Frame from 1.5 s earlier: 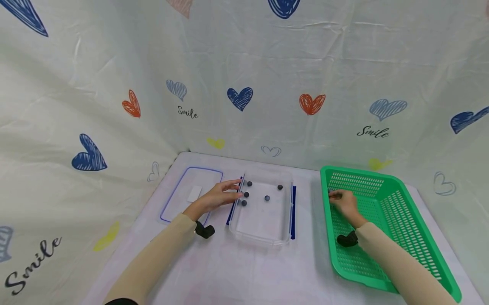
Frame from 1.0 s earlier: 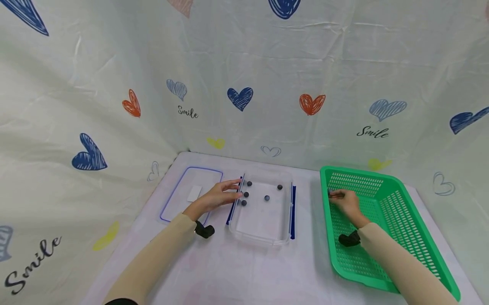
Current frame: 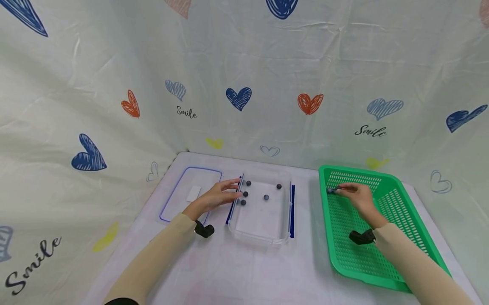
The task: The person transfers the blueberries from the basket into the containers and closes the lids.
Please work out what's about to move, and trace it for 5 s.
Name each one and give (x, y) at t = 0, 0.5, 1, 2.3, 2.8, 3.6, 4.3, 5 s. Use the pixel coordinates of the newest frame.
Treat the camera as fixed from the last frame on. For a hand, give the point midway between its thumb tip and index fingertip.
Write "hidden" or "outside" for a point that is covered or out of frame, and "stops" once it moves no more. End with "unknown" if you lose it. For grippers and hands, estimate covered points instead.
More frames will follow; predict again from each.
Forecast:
blueberry: (338, 187) (339, 182) (335, 179) (313, 174) (300, 176) (284, 185) (277, 246) (277, 246)
right hand: (338, 189) (340, 183) (336, 180) (313, 175) (299, 178) (283, 187) (293, 185) (321, 178)

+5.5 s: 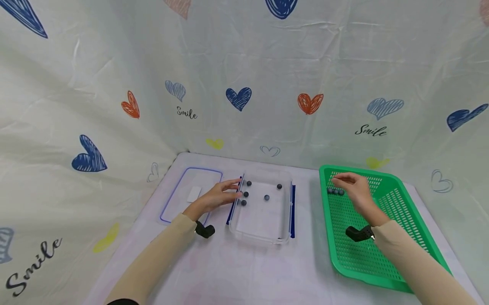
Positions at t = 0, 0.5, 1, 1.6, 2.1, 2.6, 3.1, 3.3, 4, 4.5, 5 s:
blueberry: (342, 192) (342, 192) (342, 192) (342, 192) (340, 192) (340, 191) (341, 191) (342, 190) (346, 185) (350, 181) (347, 177)
right hand: (333, 179) (342, 183) (344, 187) (343, 190) (342, 194) (342, 194) (342, 193) (344, 191) (348, 186) (351, 182) (347, 179)

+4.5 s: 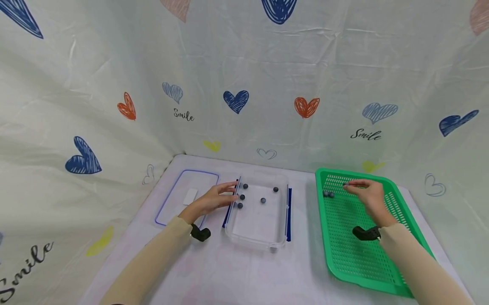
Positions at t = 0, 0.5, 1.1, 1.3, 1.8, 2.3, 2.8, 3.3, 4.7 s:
blueberry: (345, 184) (342, 180) (327, 177) (317, 178) (299, 180) (283, 185) (277, 188) (275, 189) (254, 205)
right hand: (346, 185) (343, 182) (327, 180) (319, 180) (299, 182) (283, 187) (277, 190) (274, 192) (325, 175)

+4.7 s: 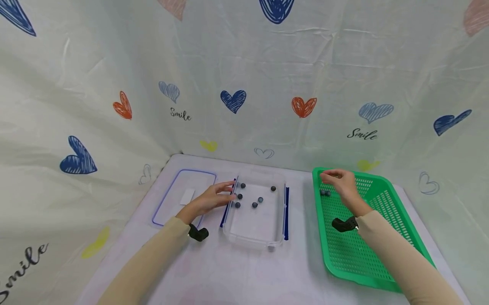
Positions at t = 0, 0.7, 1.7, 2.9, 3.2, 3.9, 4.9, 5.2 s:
blueberry: (328, 193) (328, 193) (328, 192) (340, 193) (340, 191) (337, 180) (312, 171) (294, 173)
right hand: (322, 175) (332, 185) (328, 193) (340, 193) (343, 191) (339, 179) (312, 169) (295, 172)

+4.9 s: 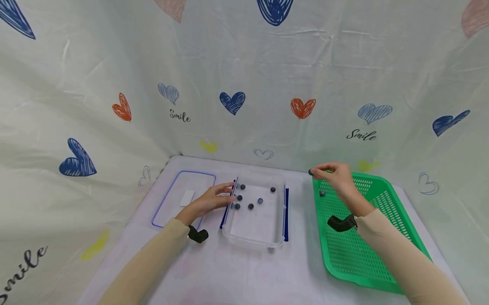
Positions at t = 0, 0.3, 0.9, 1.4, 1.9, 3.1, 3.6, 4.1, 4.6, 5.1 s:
blueberry: (311, 172) (293, 174) (274, 185) (271, 191) (261, 196) stops
right hand: (311, 170) (294, 173) (273, 185) (270, 190) (271, 188) (311, 172) (325, 176) (330, 184) (328, 189) (326, 191)

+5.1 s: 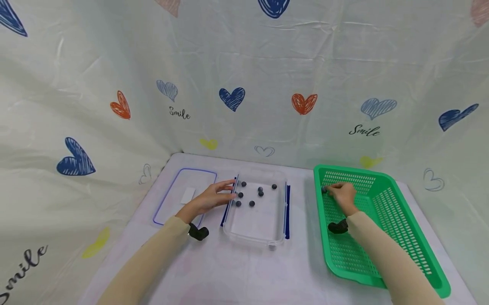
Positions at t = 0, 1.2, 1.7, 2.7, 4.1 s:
blueberry: (324, 190) (324, 190) (327, 190) (340, 181) (309, 169)
right hand: (328, 188) (325, 190) (328, 190) (341, 180) (308, 166)

